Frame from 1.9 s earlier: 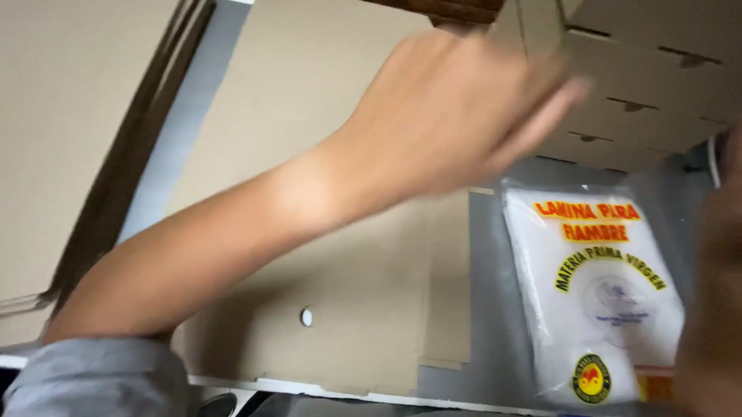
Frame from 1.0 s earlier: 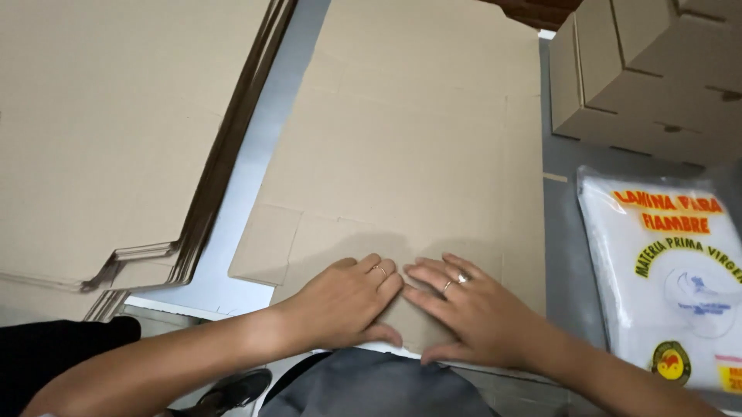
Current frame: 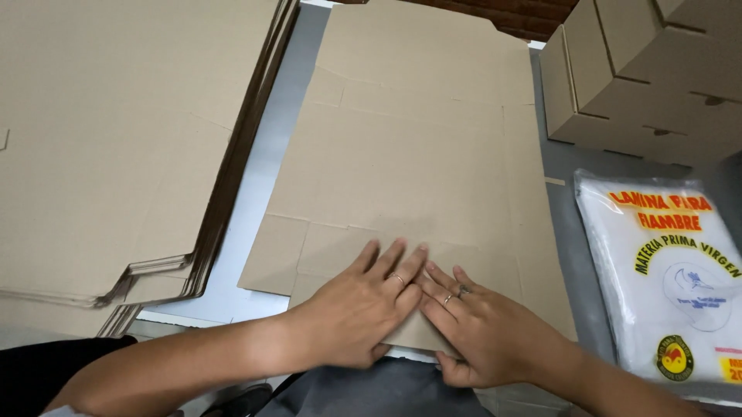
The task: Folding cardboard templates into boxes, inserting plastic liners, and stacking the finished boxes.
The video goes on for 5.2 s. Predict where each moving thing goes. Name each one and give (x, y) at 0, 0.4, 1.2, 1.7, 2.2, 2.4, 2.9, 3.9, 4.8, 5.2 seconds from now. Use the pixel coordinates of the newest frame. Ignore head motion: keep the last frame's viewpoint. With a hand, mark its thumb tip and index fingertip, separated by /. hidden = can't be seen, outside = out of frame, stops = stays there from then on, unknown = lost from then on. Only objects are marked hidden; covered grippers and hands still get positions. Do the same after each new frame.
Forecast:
brown cardboard pizza box template: (415, 180) (415, 181) (415, 169) (419, 179) (420, 178) (421, 181) (420, 175) (420, 159) stops
left hand: (392, 348)/(416, 284) (389, 338)/(413, 286) (313, 178)/(291, 173) (312, 207)/(308, 187) (361, 211)/(336, 169) (300, 219)/(333, 169) (311, 277)/(298, 258) (367, 213)/(368, 202) (360, 354)/(393, 242) (361, 306)/(399, 251)
right hand: (442, 353)/(419, 296) (429, 373)/(410, 295) (504, 248)/(512, 198) (526, 230)/(549, 206) (488, 234)/(489, 197) (549, 271)/(479, 242) (523, 284)/(520, 293) (470, 240)/(471, 228) (432, 347)/(413, 284) (445, 361)/(407, 257)

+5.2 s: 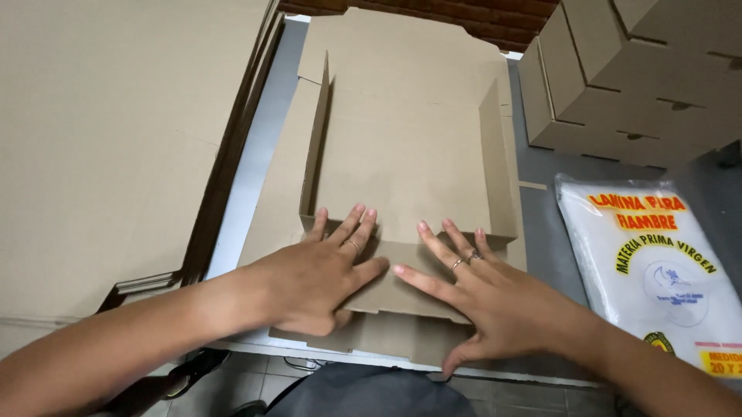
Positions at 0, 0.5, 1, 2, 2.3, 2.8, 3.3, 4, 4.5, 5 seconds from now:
brown cardboard pizza box template: (406, 174) (405, 153) (405, 148) (394, 192) (392, 190) (390, 189) (394, 191) (402, 188) stops
clear plastic liner sheet: hidden hidden hidden hidden hidden hidden (652, 259) (457, 213) (421, 197) (404, 208)
left hand: (351, 317)/(387, 260) (365, 214)/(397, 190) (359, 217)/(369, 191) (329, 293)/(353, 283) (366, 314)/(358, 278) (389, 288)/(372, 238) (390, 286)/(373, 239) (391, 183)/(393, 129) (347, 193)/(356, 138) (347, 275)/(384, 192)
right hand: (436, 368)/(395, 266) (461, 217)/(437, 191) (434, 246)/(436, 222) (430, 304)/(428, 292) (483, 245)/(477, 234) (641, 262)/(645, 242) (654, 256)/(673, 219) (479, 190)/(468, 157) (458, 203)/(470, 141) (464, 214)/(463, 153)

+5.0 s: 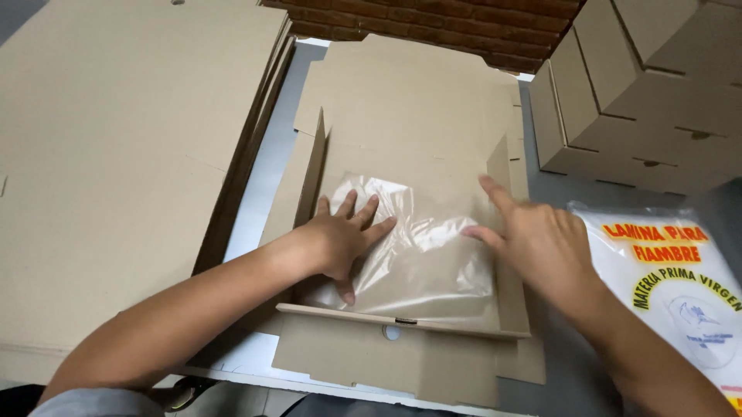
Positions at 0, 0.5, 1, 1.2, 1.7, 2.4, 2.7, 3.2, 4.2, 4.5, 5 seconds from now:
brown cardboard pizza box template: (408, 214) (408, 214) (411, 208) (415, 216) (418, 221) (412, 201) (416, 208) (427, 232) (416, 225) (415, 223) (422, 216)
left hand: (350, 306)/(391, 219) (353, 309)/(388, 217) (333, 150)/(326, 142) (325, 144)/(334, 149) (343, 142)/(338, 138) (268, 157)/(286, 146) (319, 184)/(323, 142) (313, 128)/(332, 142) (358, 314)/(288, 204) (358, 313)/(295, 213) (355, 289)/(302, 209)
right hand: (472, 245)/(471, 181) (457, 318)/(437, 220) (491, 184)/(498, 173) (522, 184)/(509, 174) (516, 170)/(495, 176) (547, 177)/(528, 166) (525, 190)/(519, 175) (533, 156)/(522, 163) (476, 322)/(537, 237) (471, 331)/(519, 247) (490, 292)/(530, 244)

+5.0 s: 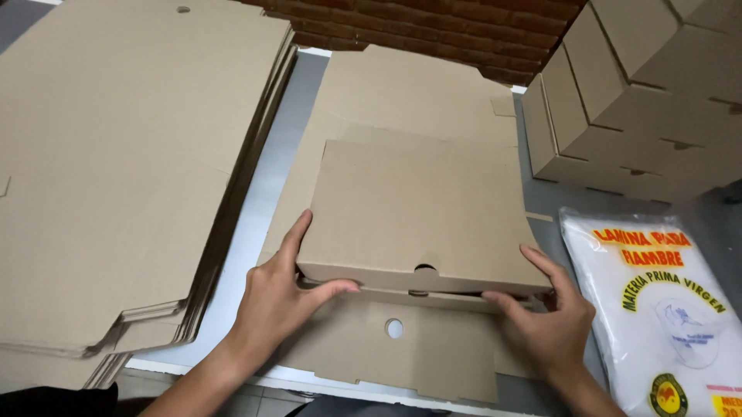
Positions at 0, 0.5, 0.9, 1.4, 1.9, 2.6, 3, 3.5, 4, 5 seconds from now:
brown cardboard pizza box template: (422, 220) (418, 213) (418, 215) (417, 213) (414, 209) (415, 207) (416, 206) (413, 173) stops
left hand: (357, 291)/(305, 213) (326, 281)/(310, 227) (413, 319)/(403, 234) (402, 319)/(402, 236) (404, 322)/(401, 237) (405, 320)/(402, 238) (396, 305)/(401, 238) (353, 252)/(373, 208) (385, 260)/(386, 221) (371, 248)/(382, 227)
right hand: (487, 295)/(526, 249) (478, 298)/(497, 265) (425, 311)/(418, 296) (418, 298)/(416, 287) (411, 292)/(410, 283) (411, 293)/(413, 281) (410, 294)/(412, 282) (445, 259)/(474, 222) (436, 270)/(445, 235) (443, 261)/(447, 234)

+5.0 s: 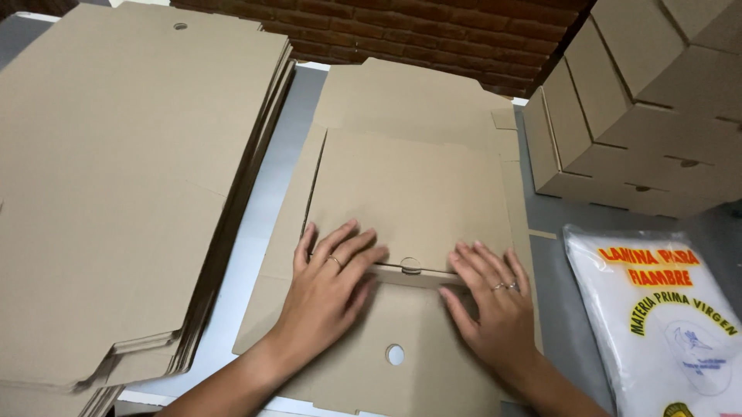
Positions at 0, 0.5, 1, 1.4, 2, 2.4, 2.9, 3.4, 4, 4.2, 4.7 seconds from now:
brown cardboard pizza box template: (413, 203) (416, 200) (421, 208) (457, 170) hidden hidden outside outside hidden hidden hidden
left hand: (371, 276)/(382, 254) (332, 297)/(378, 274) (355, 268)/(329, 212) (348, 243)/(319, 174) unknown
right hand: (445, 287)/(449, 259) (460, 281)/(459, 281) (474, 284)/(499, 239) (536, 249)/(563, 203) unknown

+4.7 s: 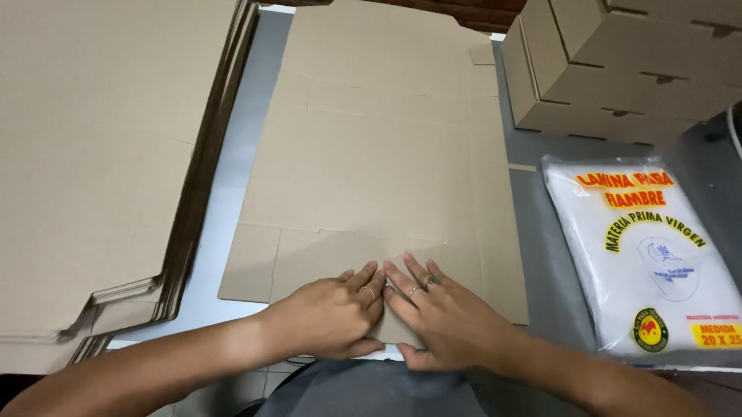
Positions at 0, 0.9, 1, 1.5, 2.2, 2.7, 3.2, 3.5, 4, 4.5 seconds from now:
brown cardboard pizza box template: (383, 168) (390, 158) (394, 161) (388, 187) (387, 183) (390, 178) (392, 175) (387, 174) (389, 171) (392, 157)
left hand: (381, 347)/(380, 288) (339, 314)/(376, 267) (328, 259)/(348, 202) (293, 199)/(282, 149) (243, 273)/(309, 248) (345, 263)/(331, 254) (356, 275)/(361, 262) (349, 390)/(366, 262) (333, 343)/(378, 265) (355, 281)/(345, 242)
right hand: (399, 351)/(386, 289) (524, 190)/(532, 175) (530, 185)/(532, 170) (500, 213)/(501, 179) (540, 262)/(488, 242) (471, 280)/(473, 278) (462, 260)/(453, 257) (444, 379)/(439, 257) (478, 326)/(451, 276) (469, 291)/(482, 285)

